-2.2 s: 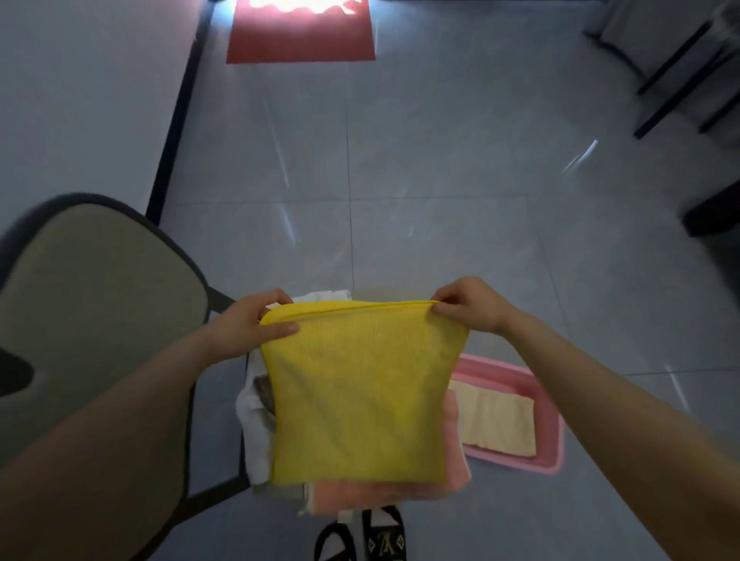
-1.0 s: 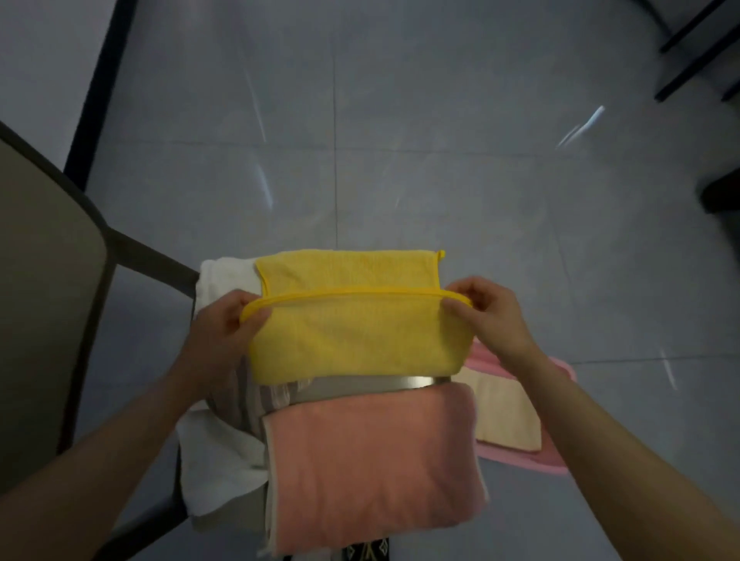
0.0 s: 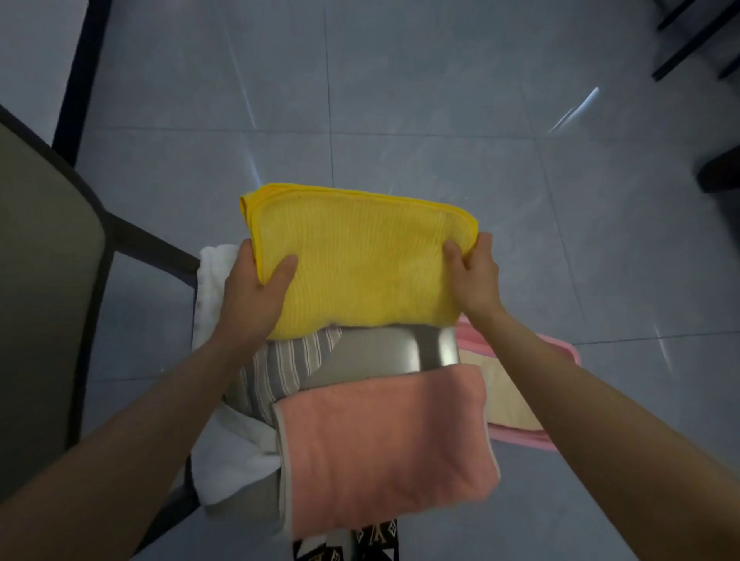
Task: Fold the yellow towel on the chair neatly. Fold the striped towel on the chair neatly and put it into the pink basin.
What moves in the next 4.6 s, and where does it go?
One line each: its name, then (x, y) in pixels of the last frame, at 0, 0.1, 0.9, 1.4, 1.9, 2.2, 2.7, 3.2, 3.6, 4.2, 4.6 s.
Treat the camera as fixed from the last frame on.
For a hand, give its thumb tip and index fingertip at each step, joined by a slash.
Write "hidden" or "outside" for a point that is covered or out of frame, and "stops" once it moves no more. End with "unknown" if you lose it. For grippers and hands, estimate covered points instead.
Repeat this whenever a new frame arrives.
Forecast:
yellow towel: (361, 261) (369, 305) (380, 480) (361, 405) (484, 332) stops
grey and white striped towel: (257, 376) (257, 376) (257, 376) (257, 376) (231, 297) (90, 414) (315, 426) (261, 117) hidden hidden hidden
salmon pink towel: (385, 449) (385, 449) (371, 461) (358, 473) (347, 477) (347, 477) hidden hidden hidden hidden hidden
left hand: (292, 250)/(278, 235) (284, 287)/(269, 265) (370, 515)/(347, 436) (343, 391)/(326, 348) (194, 272)/(198, 276) (219, 307)/(222, 321) (358, 452)/(362, 445) (254, 244)/(248, 242) unknown
right hand: (452, 241)/(466, 248) (469, 261)/(484, 268) (409, 477)/(413, 413) (387, 399)/(394, 346) (388, 397)/(394, 344) (390, 376)/(390, 340) (382, 442)/(363, 410) (330, 84)/(360, 134) unknown

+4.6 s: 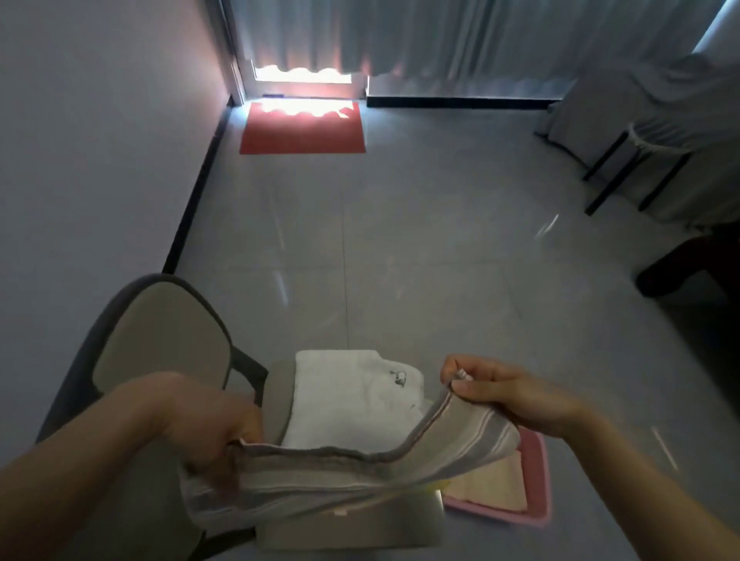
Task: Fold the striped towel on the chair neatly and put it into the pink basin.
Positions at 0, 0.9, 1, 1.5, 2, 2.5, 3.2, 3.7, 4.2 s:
grey and white striped towel: (358, 457) (361, 426) (362, 426) (364, 425) (363, 426) (361, 422) (359, 450) (361, 465) (360, 467)
left hand: (238, 483)/(235, 474) (313, 357)/(310, 356) (315, 360)/(309, 352) (318, 371)/(320, 358) (307, 370)/(307, 363) (306, 357)/(300, 353) (284, 478)/(300, 471) (306, 476)/(299, 479) (304, 440)/(296, 441)
right hand: (448, 385)/(448, 390) (410, 359)/(415, 357) (406, 355)/(415, 350) (386, 355)/(392, 355) (379, 374)/(379, 368) (404, 359)/(405, 356) (427, 472)/(415, 461) (418, 459)/(426, 453) (424, 437)/(427, 435)

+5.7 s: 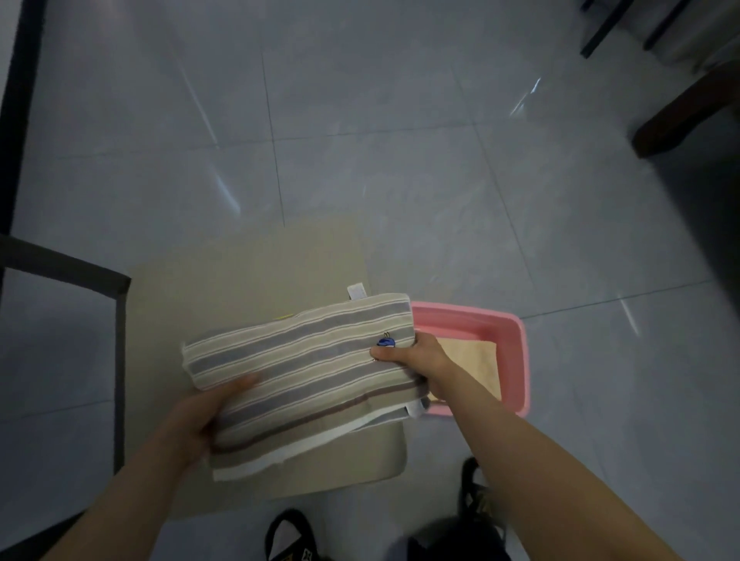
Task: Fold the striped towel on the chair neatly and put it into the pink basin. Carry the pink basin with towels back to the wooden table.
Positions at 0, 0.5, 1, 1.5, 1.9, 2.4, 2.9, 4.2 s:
yellow towel: hidden (531, 299) (490, 326) hidden hidden hidden hidden hidden
grey and white striped towel: (306, 379) (483, 344) (453, 356) (451, 362) (448, 359) (448, 359) (491, 352) hidden
pink plastic basin: (465, 359) (465, 359) (465, 359) (465, 359) (473, 356) (477, 361) (540, 357) hidden
left hand: (258, 384)/(255, 371) (458, 330)/(438, 315) (429, 351)/(415, 340) (419, 354)/(407, 320) (396, 327)/(371, 345) (388, 355)/(373, 358) (433, 339)/(423, 337) unknown
right hand: (370, 354)/(381, 339) (526, 352)/(528, 336) (492, 357)/(489, 330) (494, 360)/(486, 341) (511, 342)/(523, 348) (524, 358)/(522, 364) (592, 350)/(575, 358) unknown

